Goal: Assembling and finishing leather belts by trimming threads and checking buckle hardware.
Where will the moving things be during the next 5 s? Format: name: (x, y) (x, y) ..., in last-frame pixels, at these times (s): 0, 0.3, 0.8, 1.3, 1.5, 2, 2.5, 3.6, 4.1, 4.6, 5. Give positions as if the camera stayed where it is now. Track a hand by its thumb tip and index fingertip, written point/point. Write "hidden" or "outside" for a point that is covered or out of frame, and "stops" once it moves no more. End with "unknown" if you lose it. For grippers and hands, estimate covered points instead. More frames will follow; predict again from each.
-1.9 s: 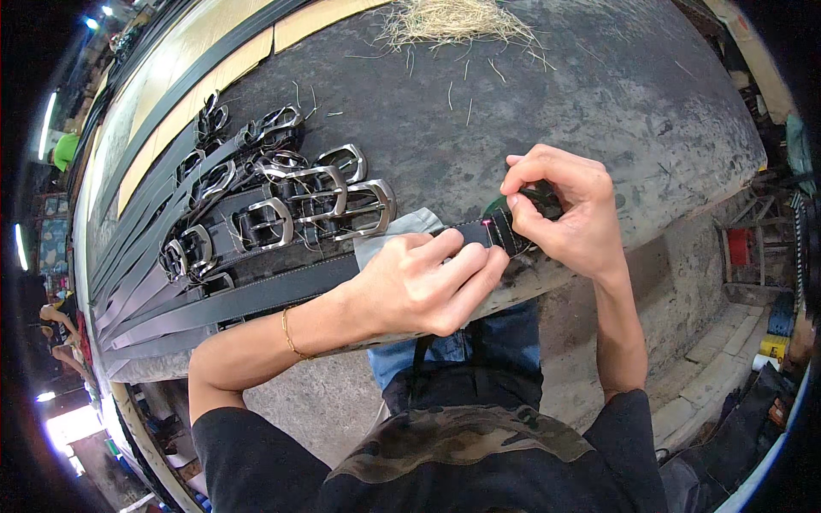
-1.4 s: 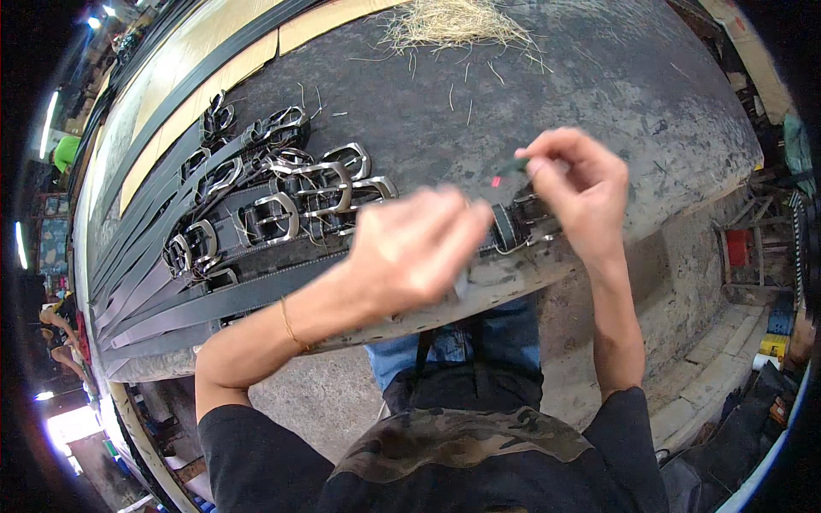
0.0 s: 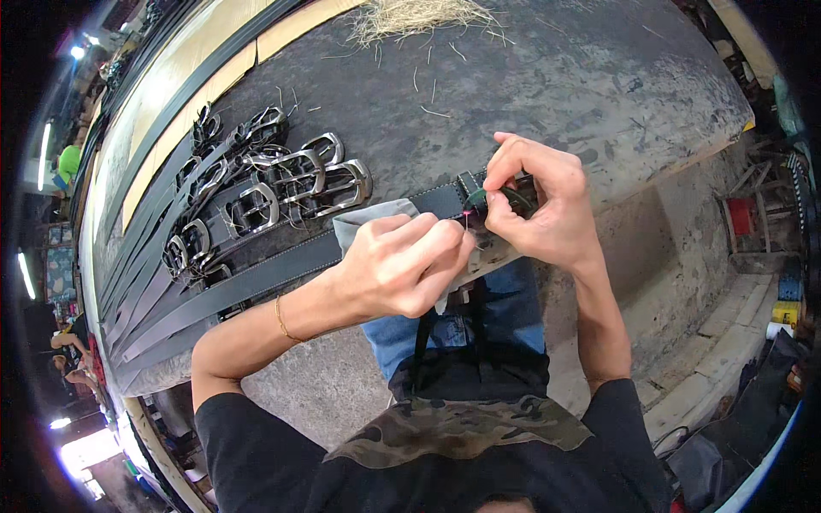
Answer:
grey cloth rag: (369, 219) (370, 219) (377, 224) (402, 222) (411, 214) (385, 245) (396, 207) (359, 230) (357, 233) (357, 233) (341, 241)
curved green incense stick with glowing tip: (475, 199) (474, 199) (517, 141) (512, 147) (489, 178) (480, 194) (500, 146) (511, 134) (507, 158) (505, 158) (508, 151)
left hand: (439, 260)/(462, 236) (439, 259)/(460, 236) (403, 148)/(404, 133) (429, 191)/(431, 178) (429, 194)/(427, 183) (424, 197)/(420, 188) (419, 153)/(415, 129) (480, 213)/(478, 203) (474, 225)/(474, 212) (473, 219)/(474, 208) (451, 224)/(452, 213)
right hand: (493, 193)/(503, 184) (493, 192)/(501, 184) (534, 144)/(542, 138) (531, 147)/(538, 143) (505, 176)/(513, 175) (498, 189)/(510, 184) (520, 152)/(527, 150) (540, 127)/(544, 123) (521, 153)/(530, 150) stops

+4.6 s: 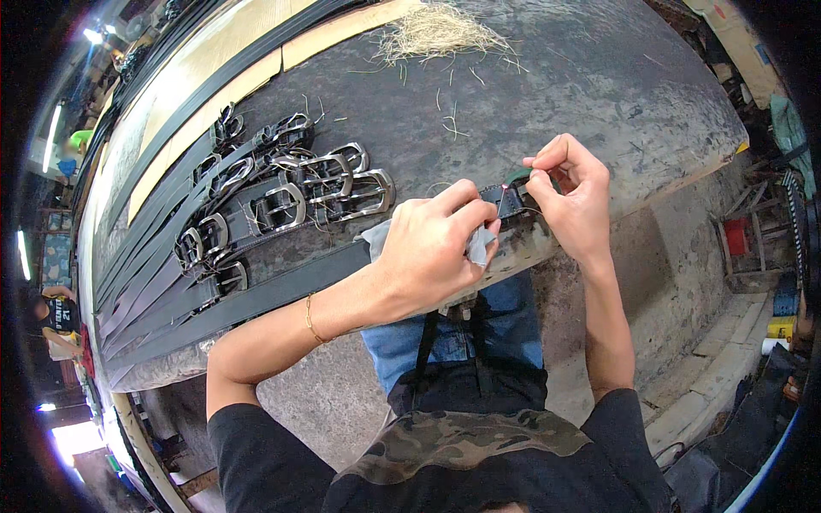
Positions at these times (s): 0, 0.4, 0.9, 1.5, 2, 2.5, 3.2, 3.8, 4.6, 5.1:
grey cloth rag: (377, 239) (362, 245) (367, 243) (379, 236) (379, 237) (380, 235) (379, 235) (448, 246) (384, 237) (381, 234)
curved green incense stick with glowing tip: (517, 176) (521, 170) (502, 163) (484, 184) (492, 180) (500, 214) (498, 215) (551, 171) (516, 178) (511, 187)
left hand: (487, 231)/(489, 221) (466, 234)/(468, 224) (468, 241)/(466, 226) (465, 259)/(467, 241) (465, 262)/(469, 244) (464, 253)/(468, 241) (465, 255)/(470, 241) (458, 214)/(455, 206) (463, 247)/(494, 210) (459, 247)/(483, 205)
right hand: (531, 172)/(539, 170) (536, 169)/(541, 166) (517, 161)/(524, 159) (498, 181)/(507, 174) (506, 177)/(514, 175) (514, 210)/(526, 206) (514, 214)/(526, 208) (564, 177)/(574, 176) (536, 174)/(541, 170) (529, 187)/(536, 181)

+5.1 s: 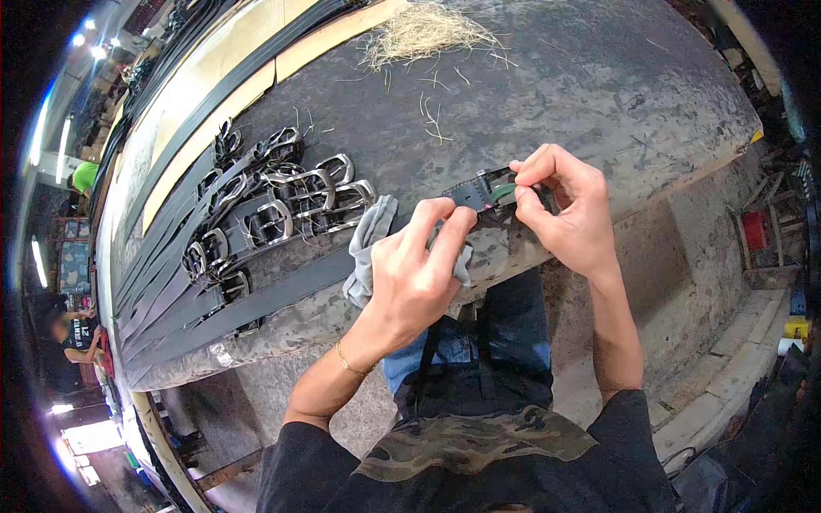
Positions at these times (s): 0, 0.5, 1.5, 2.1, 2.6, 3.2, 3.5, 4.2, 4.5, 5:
black leather belt with metal buckle: (312, 276) (307, 278) (301, 280) (301, 280) (301, 280) (301, 280) (301, 280) (301, 280) (328, 262) (323, 266)
grey cloth rag: (368, 244) (370, 244) (474, 212) (516, 178) (623, 114) (565, 323) (555, 291) (562, 318) (510, 378) (398, 380)
curved green incense stick with glowing tip: (502, 191) (508, 196) (718, 157) hidden hidden (732, 231) (691, 171) (683, 162) stops
left hand: (449, 253)/(469, 212) (454, 240)/(473, 216) (476, 296)/(491, 239) (501, 244)/(513, 189) (679, 182)/(677, 153) (566, 306)/(571, 305) (562, 297)/(561, 288) (568, 305)/(572, 302) (550, 362)/(533, 364) (378, 342)/(422, 316)
right hand: (520, 191)/(528, 184) (522, 185)/(529, 181) (714, 166)/(717, 154) (718, 163)/(716, 151) (736, 289)/(737, 274) (739, 233)/(736, 229) (692, 158)/(688, 147) (662, 137)/(660, 108) (500, 205)/(485, 172) (511, 202)/(511, 211)

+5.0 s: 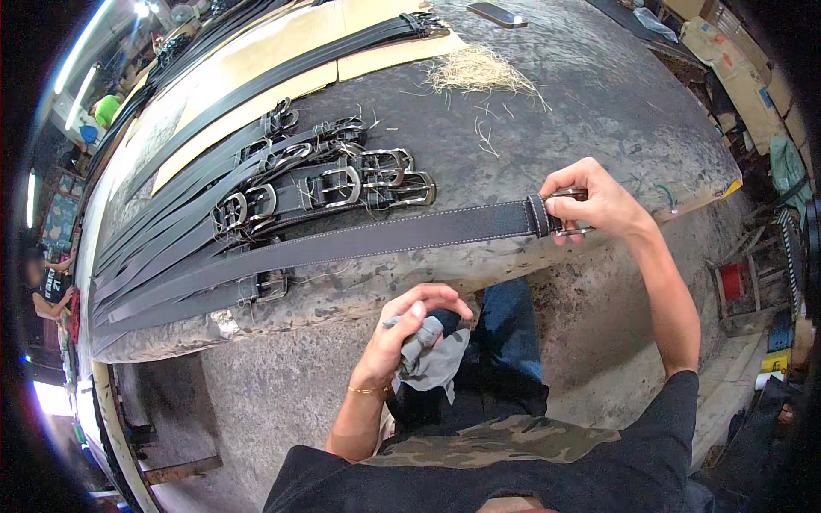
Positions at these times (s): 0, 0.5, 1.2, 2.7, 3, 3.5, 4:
black leather belt with metal buckle: (378, 237) (368, 236) (367, 251) (325, 247) (270, 277) (252, 331) (258, 273)
grey cloth rag: (432, 355) (431, 339) (455, 322) (468, 314) (443, 336) (201, 356) hidden
left hand: (425, 310)/(458, 299) (386, 265)/(415, 237) (414, 250)/(433, 272) (427, 246)/(446, 268) (416, 267)/(441, 283) (151, 333)/(156, 313) (52, 310)/(56, 303)
right hand: (545, 204)/(541, 215) (551, 212)/(542, 215) (525, 220)/(520, 219) (579, 358)/(599, 311) (547, 278)/(555, 236) (664, 246)/(647, 235) (616, 57)/(622, 61)

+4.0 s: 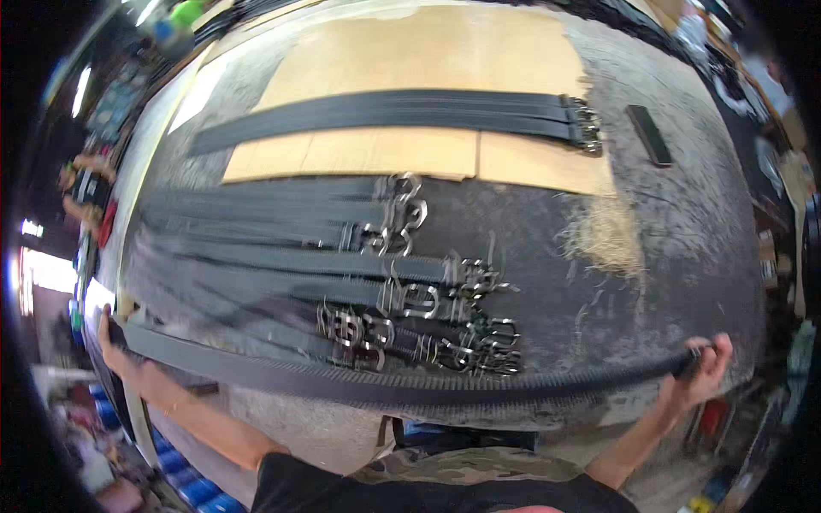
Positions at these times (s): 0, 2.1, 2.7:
black leather belt with metal buckle: (372, 387) (372, 119) (359, 124)
grey cloth rag: hidden (241, 136) (228, 150)
left hand: (110, 311)/(113, 297) (267, 130)/(282, 119) (255, 138)/(266, 127)
right hand: (706, 350)/(712, 339) (594, 124)/(596, 125) (591, 128)/(594, 130)

